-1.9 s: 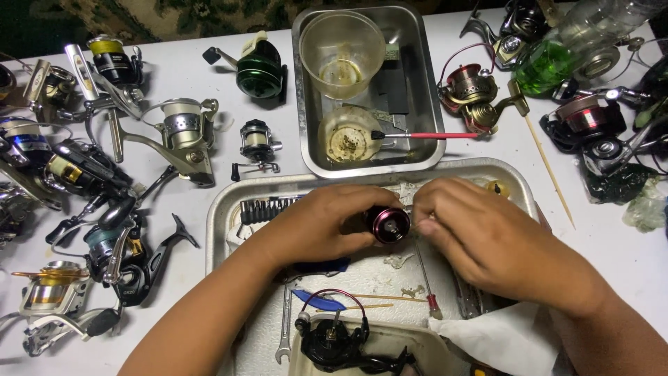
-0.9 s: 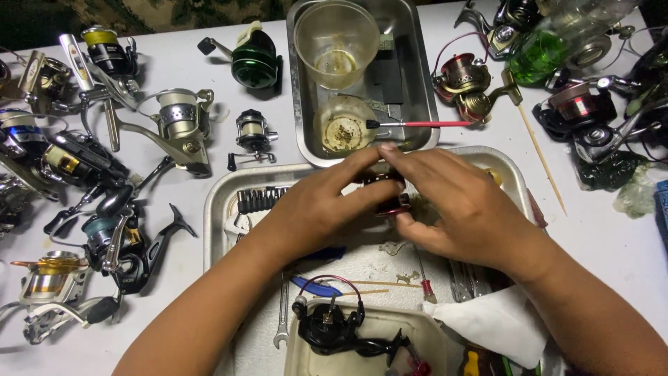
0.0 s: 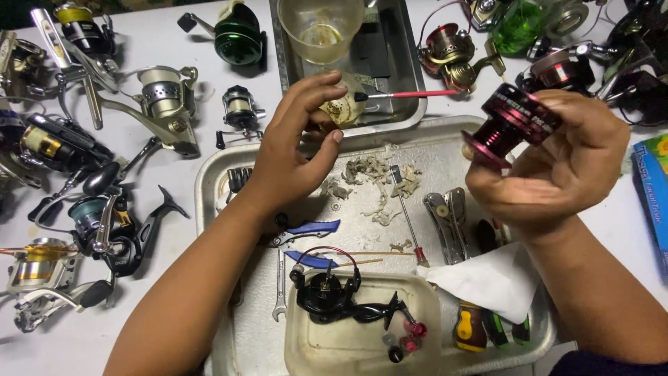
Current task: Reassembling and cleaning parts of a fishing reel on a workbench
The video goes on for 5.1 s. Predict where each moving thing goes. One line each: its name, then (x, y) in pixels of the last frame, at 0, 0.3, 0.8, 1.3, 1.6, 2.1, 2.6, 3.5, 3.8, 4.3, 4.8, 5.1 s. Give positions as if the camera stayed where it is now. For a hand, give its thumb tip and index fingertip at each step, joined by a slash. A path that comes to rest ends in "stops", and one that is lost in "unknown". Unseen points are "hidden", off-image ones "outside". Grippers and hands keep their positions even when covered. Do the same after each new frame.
red and black reel spool: (511, 125) (509, 118) (402, 160) (379, 178) (369, 171) (342, 133) (339, 132) (337, 127) (358, 146) (363, 153) stops
grease-stained wooden stick: (376, 253) (376, 253) (376, 253) (376, 253) (376, 253) (376, 253) (366, 252) (414, 156) (438, 108) (421, 144) (415, 149) (417, 148)
left hand: (338, 134)/(345, 95) (338, 133)/(348, 92) (378, 194)/(387, 118) (367, 194)/(388, 151) (364, 185)/(380, 150) (355, 155)/(355, 112) (353, 153)/(355, 110) (351, 150)/(355, 99) (366, 173)/(377, 119) (371, 182)/(380, 131) stops
right hand: (475, 165)/(559, 105) (478, 127)/(558, 102) (406, 164)/(394, 142) (390, 171)/(369, 152) (424, 147)/(410, 118) (476, 171)/(468, 157) (394, 259)/(407, 252) (418, 173)/(402, 152) (410, 135)/(410, 121) (392, 153)/(396, 147) stops

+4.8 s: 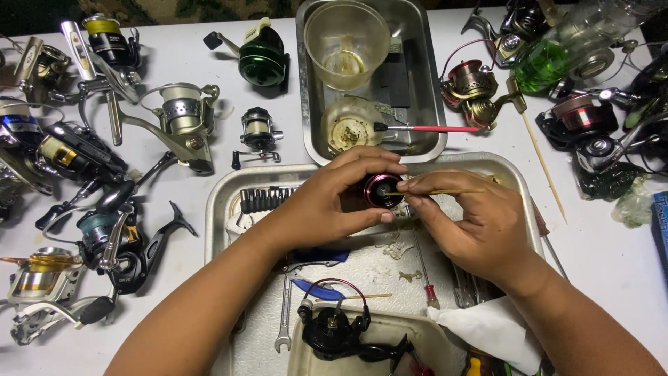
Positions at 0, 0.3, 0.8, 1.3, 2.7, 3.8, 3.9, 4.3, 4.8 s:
red and black reel spool: (383, 191) (383, 191) (382, 189) (391, 205) (384, 192) (383, 192) (383, 192) (384, 193) (383, 200)
grease-stained wooden stick: (438, 192) (440, 192) (448, 203) (471, 169) (433, 212) (439, 212) (439, 213) (437, 217) (480, 164)
left hand: (390, 220)/(402, 169) (390, 218)/(402, 169) (390, 218)/(402, 168) (393, 236)/(419, 190) (390, 218)/(408, 160) (389, 218)/(407, 163) (389, 219)/(407, 162) (391, 221)/(409, 165) (386, 226)/(413, 184)
right hand: (409, 198)/(413, 189) (410, 196)/(416, 188) (415, 202)/(424, 196) (440, 175)/(447, 168) (409, 208)/(408, 203) (410, 209)/(415, 201) (409, 210)/(415, 203) (407, 212)/(411, 205) (449, 170)/(453, 163)

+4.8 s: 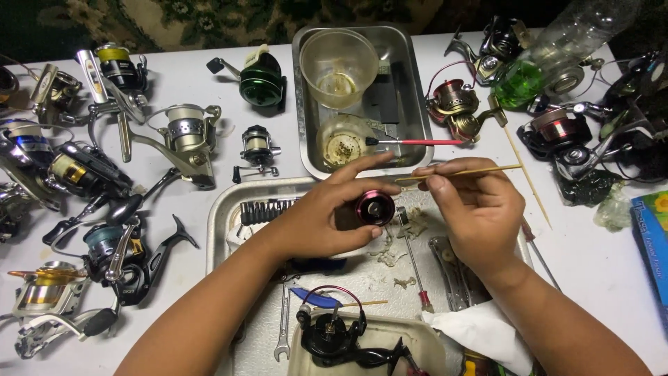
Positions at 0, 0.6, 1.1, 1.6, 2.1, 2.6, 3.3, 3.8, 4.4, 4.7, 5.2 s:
red and black reel spool: (374, 208) (373, 206) (374, 209) (368, 194) (360, 185) (362, 188) (366, 198) (367, 198) (370, 198) (369, 199) (367, 192)
grease-stained wooden stick: (459, 172) (432, 214) (426, 219) (546, 155) (432, 268) (411, 265) stops
beige drag washer: (447, 256) (447, 256) (447, 256) (447, 256) (447, 256) hidden hidden (368, 198) (371, 200) (370, 200) (368, 195)
left hand: (377, 232)/(401, 192) (378, 231)/(396, 190) (378, 233)/(395, 192) (376, 218)/(390, 179) (374, 211)/(380, 169) (374, 217)/(381, 173) (374, 227)/(380, 181) (376, 226)/(383, 180) (375, 224)/(387, 181) (374, 223)/(385, 181) (375, 218)/(384, 177)
right hand: (433, 179)/(437, 173) (403, 218)/(406, 208) (401, 216)/(405, 210) (514, 169)/(515, 152) (462, 261)/(456, 243) (455, 262)/(454, 251) (396, 190)/(389, 177) (379, 201)/(376, 200) (387, 220)/(382, 202) (382, 214)/(377, 200) (444, 250)/(429, 231)

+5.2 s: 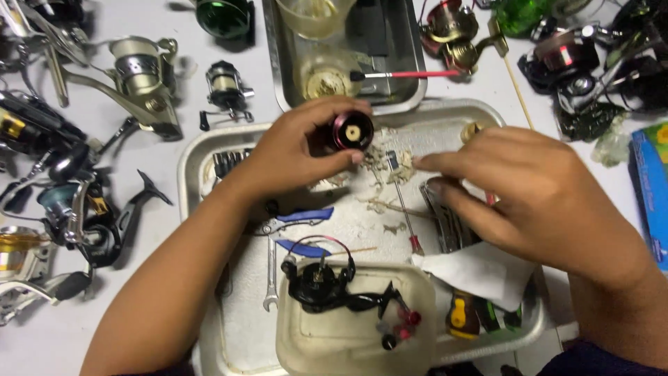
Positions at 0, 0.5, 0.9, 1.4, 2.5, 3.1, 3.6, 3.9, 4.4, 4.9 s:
red and black reel spool: (352, 131) (346, 132) (346, 130) (347, 131) (351, 136) (344, 123) (353, 134) (356, 147) (364, 174) (362, 172)
grease-stained wooden stick: (402, 212) (402, 212) (402, 212) (402, 212) (402, 212) (395, 207) (409, 125) (420, 59) (423, 117) (426, 124)
beige drag washer: (353, 133) (348, 133) (348, 132) (349, 133) (353, 137) (346, 124) (357, 135) (363, 147) hidden hidden
left hand: (361, 158)/(371, 112) (360, 156)/(364, 113) (358, 158)/(363, 112) (358, 159)/(365, 110) (362, 163)/(371, 118) (352, 145)/(361, 105) (359, 157)/(359, 120) (365, 168)/(368, 139) (367, 188)/(375, 167) (365, 194)/(374, 170)
right hand: (438, 188)/(422, 167) (393, 339)/(405, 343) (395, 326)/(403, 342) (357, 366)/(394, 343) (425, 151)/(412, 138) (418, 220)/(422, 209) (448, 154)/(440, 166) (413, 103)/(404, 104) (402, 148)/(397, 134) (402, 148)/(395, 142)

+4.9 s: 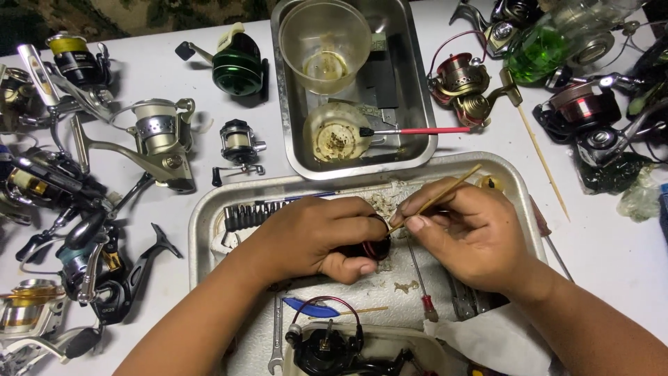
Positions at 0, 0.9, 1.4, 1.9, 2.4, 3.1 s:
red and black reel spool: (371, 240) (365, 237) (360, 231) (354, 194) stops
grease-stained wooden stick: (436, 196) (441, 222) (440, 206) (425, 238) (414, 261) (414, 261)
beige drag washer: hidden hidden (372, 231) (357, 194) stops
left hand: (373, 265)/(383, 238) (369, 256)/(376, 227) (368, 259)/(375, 207) (363, 229)/(365, 178) (366, 229)/(379, 170) (368, 233)/(373, 174)
right hand: (411, 220)/(405, 211) (410, 228)/(409, 220) (420, 217)/(420, 206) (434, 246)/(435, 263) (437, 210)/(405, 196) (372, 193)/(366, 187)

